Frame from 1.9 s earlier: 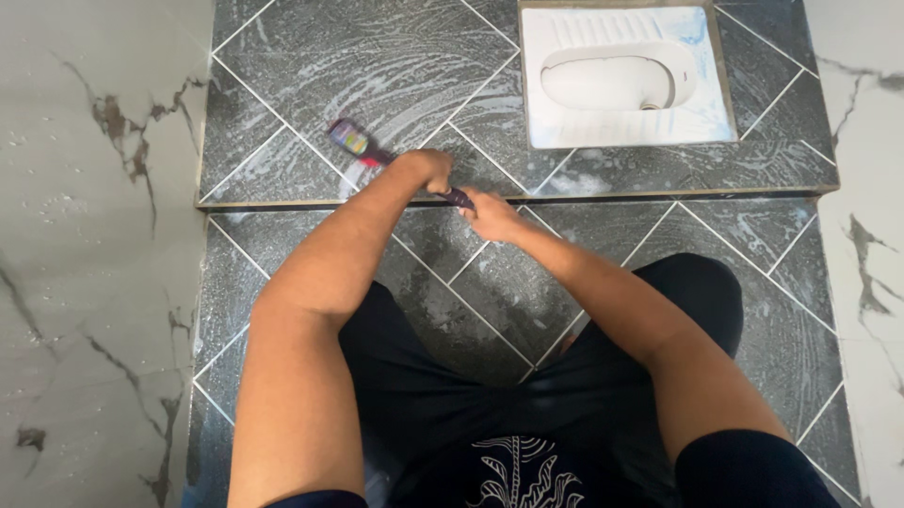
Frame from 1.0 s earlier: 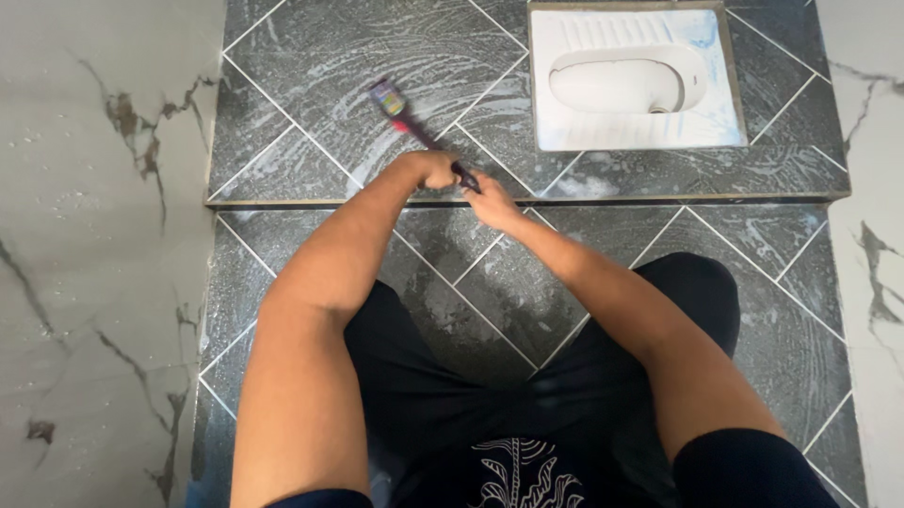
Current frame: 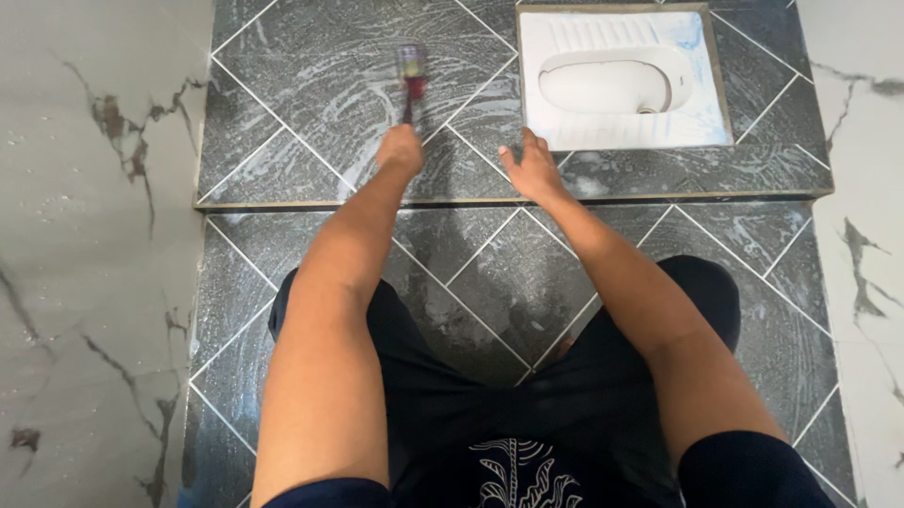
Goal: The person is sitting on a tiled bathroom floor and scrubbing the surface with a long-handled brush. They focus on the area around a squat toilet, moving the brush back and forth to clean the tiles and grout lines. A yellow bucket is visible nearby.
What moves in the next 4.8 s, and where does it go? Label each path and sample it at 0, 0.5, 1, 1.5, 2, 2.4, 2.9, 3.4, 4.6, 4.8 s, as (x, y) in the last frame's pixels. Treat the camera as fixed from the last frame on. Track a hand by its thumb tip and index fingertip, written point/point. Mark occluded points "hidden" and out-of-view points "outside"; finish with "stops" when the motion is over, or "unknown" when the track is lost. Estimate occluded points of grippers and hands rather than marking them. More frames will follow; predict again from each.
long-handled purple and red scrub brush: (408, 109) (452, 113) (406, 111) (432, 107) (397, 102) (379, 109) (389, 102) (306, 117) (352, 109) (418, 115)
left hand: (413, 143)/(409, 141) (435, 150)/(428, 145) (421, 162)/(398, 138) (423, 132)/(419, 138) (411, 107)/(405, 118) (382, 140)/(376, 137) (378, 144)/(372, 132) (341, 130)/(331, 135) (358, 151)/(349, 140) (384, 147)/(387, 132)
right hand: (502, 149)/(529, 127) (496, 152)/(521, 124) (493, 156)/(519, 127) (492, 157)/(516, 128) (457, 133)/(474, 98) (457, 142)/(471, 108) (424, 153)/(426, 116) (443, 144)/(446, 113) (436, 148)/(434, 116) (438, 149)/(438, 118)

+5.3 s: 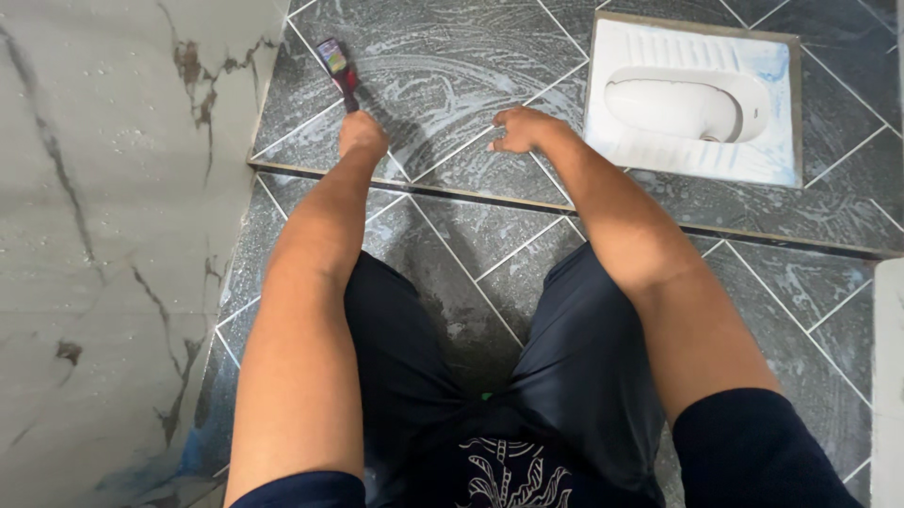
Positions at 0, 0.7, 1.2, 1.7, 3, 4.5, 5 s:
long-handled purple and red scrub brush: (350, 97) (462, 85) (338, 91) (490, 90) (452, 79) (368, 83) (494, 95)
left hand: (374, 131)/(369, 129) (429, 120)/(428, 111) (375, 112)/(375, 121) (461, 123)/(451, 123) (433, 114)/(425, 122) (395, 112)/(391, 121) (458, 130)/(447, 130)
right hand: (491, 150)/(495, 122) (495, 151)/(500, 127) (491, 150)/(496, 125) (496, 151)/(502, 125) (502, 150)/(510, 123) stops

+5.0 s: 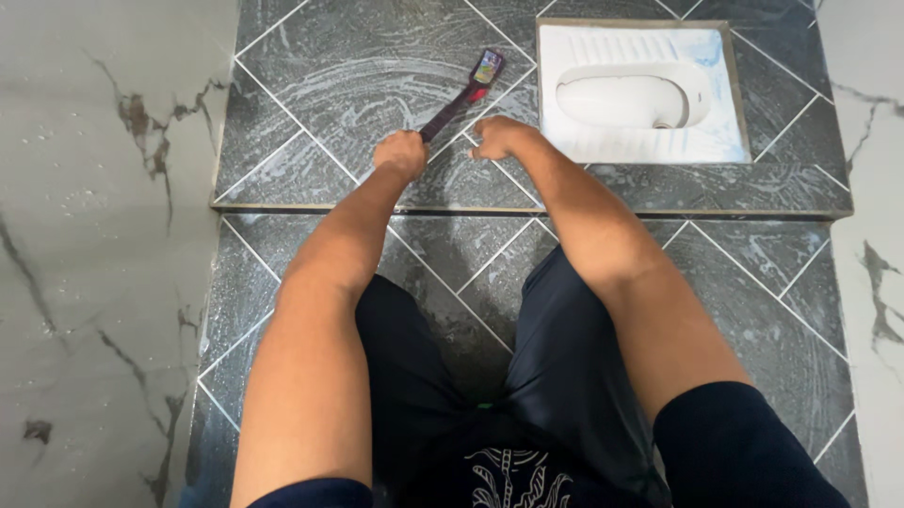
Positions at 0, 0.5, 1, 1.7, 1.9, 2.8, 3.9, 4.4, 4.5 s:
long-handled purple and red scrub brush: (453, 109) (321, 115) (469, 117) (309, 118) (389, 102) (323, 114) (302, 127) (451, 110) (452, 108)
left hand: (423, 146)/(412, 147) (349, 135)/(348, 144) (435, 149)/(421, 148) (345, 138)/(344, 146) (392, 142)/(384, 145) (356, 142)/(352, 149) (345, 143)/(342, 152) (432, 147)/(421, 148) (430, 142)/(420, 144)

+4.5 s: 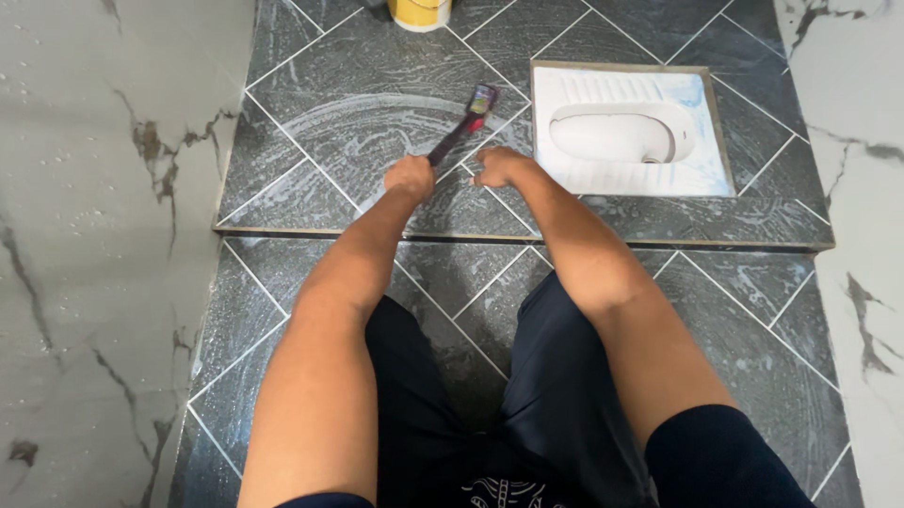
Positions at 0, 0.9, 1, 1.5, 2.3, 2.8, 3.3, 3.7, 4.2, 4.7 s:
long-handled purple and red scrub brush: (452, 137) (400, 133) (436, 134) (327, 138) (466, 130) (320, 137) (468, 129) (329, 121) (405, 106) (451, 110)
left hand: (430, 169)/(420, 170) (401, 164)/(391, 167) (423, 168)/(411, 172) (345, 160)/(347, 171) (445, 162)/(436, 166) (353, 155)/(354, 167) (437, 162)/(432, 164) (352, 147)/(345, 157) (423, 142)/(413, 146) (433, 145)/(427, 150)
right hand: (472, 184)/(477, 157) (473, 183)/(477, 158) (474, 183)/(479, 157) (470, 179)/(477, 150) (477, 174)/(489, 137) (474, 176)/(486, 139) (481, 171)/(492, 138) (480, 170)/(490, 141) (476, 167)/(486, 137) (483, 162)/(492, 127)

